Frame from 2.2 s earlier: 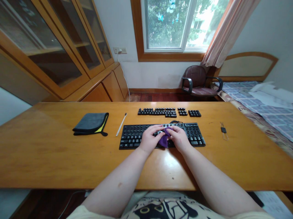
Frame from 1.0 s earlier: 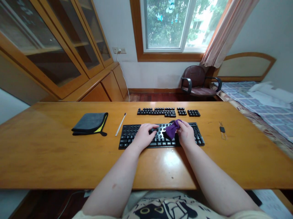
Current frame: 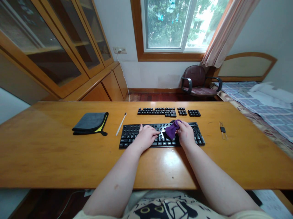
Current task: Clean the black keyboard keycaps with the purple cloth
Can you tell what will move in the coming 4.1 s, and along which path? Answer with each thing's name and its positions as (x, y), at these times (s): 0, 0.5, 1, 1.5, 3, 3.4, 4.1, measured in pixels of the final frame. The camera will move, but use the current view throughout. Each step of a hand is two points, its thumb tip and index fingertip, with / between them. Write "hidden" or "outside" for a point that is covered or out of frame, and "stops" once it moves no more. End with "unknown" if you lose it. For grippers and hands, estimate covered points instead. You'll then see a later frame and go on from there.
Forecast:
purple cloth: (172, 131) (171, 131) (171, 131) (171, 130) (166, 128) (165, 129) (165, 135)
small black keycap: (166, 116) (166, 116) (166, 116) hidden (160, 125) (162, 127) (164, 130)
left hand: (157, 136)/(162, 134) (159, 140)/(161, 140) (163, 130)/(161, 129) (166, 116)/(166, 114) (159, 128)/(160, 122) (161, 130)/(162, 126) (165, 132)/(165, 129)
right hand: (178, 121)/(176, 122) (176, 122)/(175, 123) (177, 122)/(175, 123) (178, 121)/(176, 122) (167, 128)/(166, 122) (165, 131)/(164, 124) (168, 130)/(167, 129)

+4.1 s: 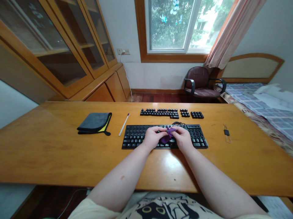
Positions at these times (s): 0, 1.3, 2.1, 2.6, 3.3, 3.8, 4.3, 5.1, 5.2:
purple cloth: (167, 136) (169, 133) (170, 133) (171, 132) (172, 131) (169, 138) (170, 137) (173, 135) (173, 134)
right hand: (170, 131)/(169, 130) (172, 129)/(171, 126) (169, 133)/(169, 129) (172, 129)/(170, 129) (177, 126)/(172, 126) (167, 133)/(172, 136) (172, 127)/(170, 128) (177, 125)/(174, 125) (177, 125)/(175, 124)

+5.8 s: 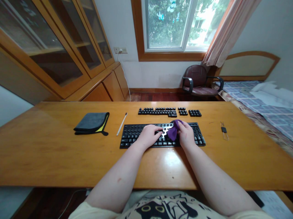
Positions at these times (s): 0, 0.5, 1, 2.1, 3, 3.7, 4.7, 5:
purple cloth: (173, 131) (173, 131) (173, 131) (173, 131) (176, 128) (175, 127) (165, 132) (166, 134)
small black keycap: (169, 116) (169, 116) (169, 116) (169, 116) hidden hidden (163, 128) (164, 130)
left hand: (162, 132)/(164, 130) (162, 134)/(164, 133) (162, 135)/(164, 133) (164, 134)/(161, 125) (168, 115)/(168, 115) (169, 117)/(170, 117) (163, 132)/(163, 128) (164, 132)/(163, 129)
right hand: (178, 121)/(175, 121) (178, 121)/(175, 121) (177, 121)/(175, 122) (178, 121)/(176, 121) (182, 119)/(179, 120) (182, 118)/(179, 121) (165, 133)/(163, 126) (166, 133)/(165, 129)

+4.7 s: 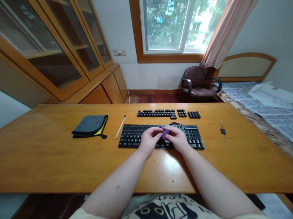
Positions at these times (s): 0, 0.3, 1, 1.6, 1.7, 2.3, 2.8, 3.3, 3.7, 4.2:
right hand: (165, 135)/(163, 128) (165, 135)/(164, 131) (167, 132)/(166, 131) (166, 132)/(164, 131) (167, 130)/(165, 128) (167, 133)/(165, 131) (167, 131)/(166, 130) (171, 127)/(167, 127) (171, 127)/(167, 128) (163, 135)/(164, 133)

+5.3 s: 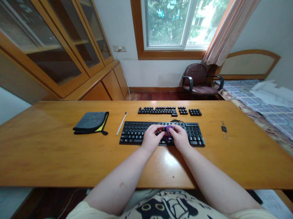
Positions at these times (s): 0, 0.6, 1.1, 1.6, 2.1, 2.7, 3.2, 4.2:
purple cloth: (168, 133) (168, 131) (171, 129) (166, 136) (168, 134) (177, 127) stops
left hand: (164, 132)/(165, 127) (164, 130)/(163, 125) (164, 131)/(164, 125) (163, 130)/(163, 124) (163, 131)/(164, 125) (162, 129)/(164, 125) (163, 132)/(168, 129) (165, 135)/(168, 132)
right hand: (168, 128)/(167, 128) (172, 125)/(169, 126) (177, 122)/(174, 122) (167, 127)/(166, 129) (169, 127)/(167, 128) (184, 119)/(181, 121) stops

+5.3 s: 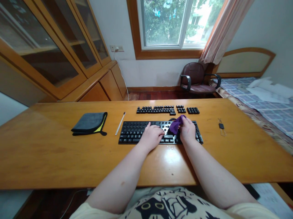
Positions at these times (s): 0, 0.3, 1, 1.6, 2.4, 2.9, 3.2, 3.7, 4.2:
purple cloth: (176, 125) (175, 125) hidden hidden hidden hidden (174, 128) (169, 126) (173, 127)
wide black keycap: (173, 114) (173, 114) (173, 114) (171, 114) (164, 127) (164, 130) (164, 126) (167, 132) (160, 124)
left hand: (162, 135)/(166, 135) (165, 137)/(165, 137) (164, 132)/(167, 132) (165, 132)/(167, 132) (161, 128)/(161, 120) (164, 131)/(166, 126) (163, 129)/(164, 125) (167, 134)/(169, 130) (160, 126)/(161, 122)
right hand: (183, 116)/(180, 119) (182, 116)/(180, 119) (179, 111)/(178, 112) (174, 116)/(174, 114) (166, 127)/(166, 128) (168, 131)/(166, 131) (175, 125)/(174, 120) (176, 121)/(171, 119) (185, 117)/(180, 116)

